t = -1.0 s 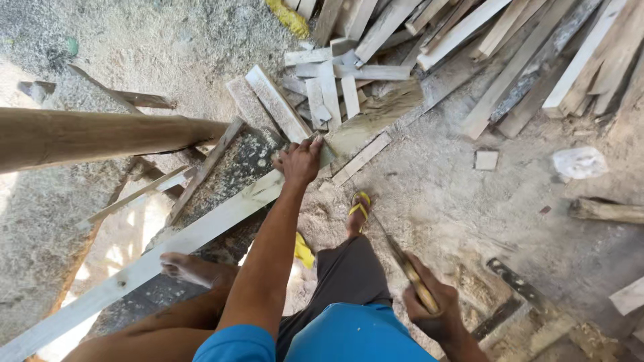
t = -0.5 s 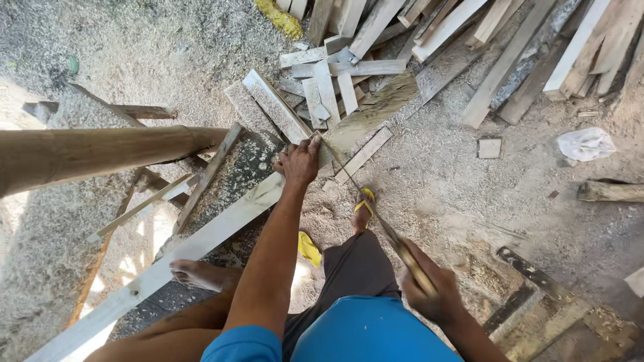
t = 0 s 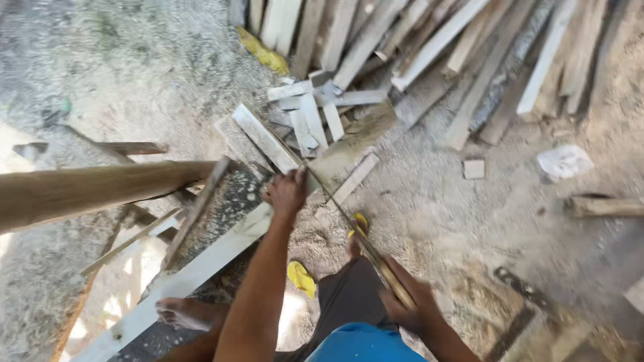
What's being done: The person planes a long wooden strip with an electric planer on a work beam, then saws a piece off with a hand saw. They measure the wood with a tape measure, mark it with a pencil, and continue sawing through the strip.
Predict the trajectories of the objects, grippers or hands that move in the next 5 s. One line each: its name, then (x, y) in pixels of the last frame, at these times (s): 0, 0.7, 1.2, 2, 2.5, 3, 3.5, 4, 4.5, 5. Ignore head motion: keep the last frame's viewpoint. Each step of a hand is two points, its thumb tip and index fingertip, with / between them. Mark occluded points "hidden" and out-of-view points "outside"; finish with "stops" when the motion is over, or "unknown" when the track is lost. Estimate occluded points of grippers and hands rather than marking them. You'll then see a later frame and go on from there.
hand saw with wooden handle: (360, 237) (345, 222) (350, 228) (331, 202) (326, 196) (313, 179) (302, 171) (303, 170) (312, 185) (317, 187)
left hand: (302, 167)/(295, 167) (306, 170)/(300, 167) (304, 168)/(301, 166) (308, 173)/(311, 156) (308, 169)/(305, 163) (310, 169)/(303, 163) (308, 174)/(303, 165) (306, 173)/(304, 165) (303, 170)/(297, 167) (303, 166)/(296, 167)
right hand: (375, 280)/(377, 239) (348, 243)/(344, 203) (355, 252)/(351, 217) (333, 224)/(331, 192) (321, 212)/(323, 178) (311, 192)/(309, 157) (300, 183)/(299, 155) (294, 177)/(293, 154) (307, 196)/(305, 161) (324, 209)/(316, 179)

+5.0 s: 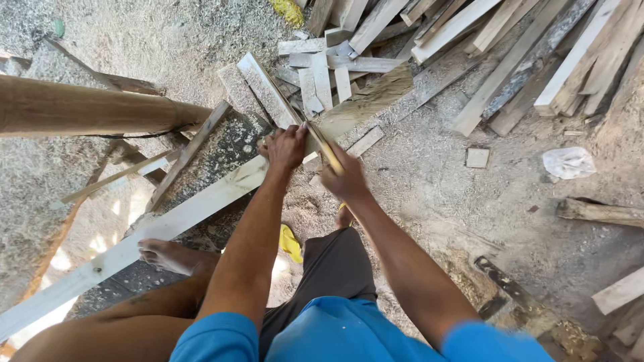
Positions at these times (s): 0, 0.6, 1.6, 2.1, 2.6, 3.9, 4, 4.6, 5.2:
hand saw with wooden handle: (321, 143) (314, 134) (344, 179) (358, 203) (377, 230) (329, 151) (327, 151) (333, 162) (302, 162)
left hand: (308, 122)/(300, 123) (306, 121)/(300, 124) (305, 123)/(299, 125) (309, 125)/(302, 121) (308, 119)/(302, 121) (306, 119)/(300, 119) (306, 119)/(300, 119) (307, 118)/(299, 120) (282, 154)/(298, 157)
right hand: (325, 166)/(321, 135) (314, 146)/(311, 114) (345, 189)/(344, 151) (372, 230)/(364, 200) (392, 267)/(391, 228) (340, 182)/(337, 151) (334, 176)/(334, 146) (327, 177)/(328, 150) (345, 209)/(332, 181)

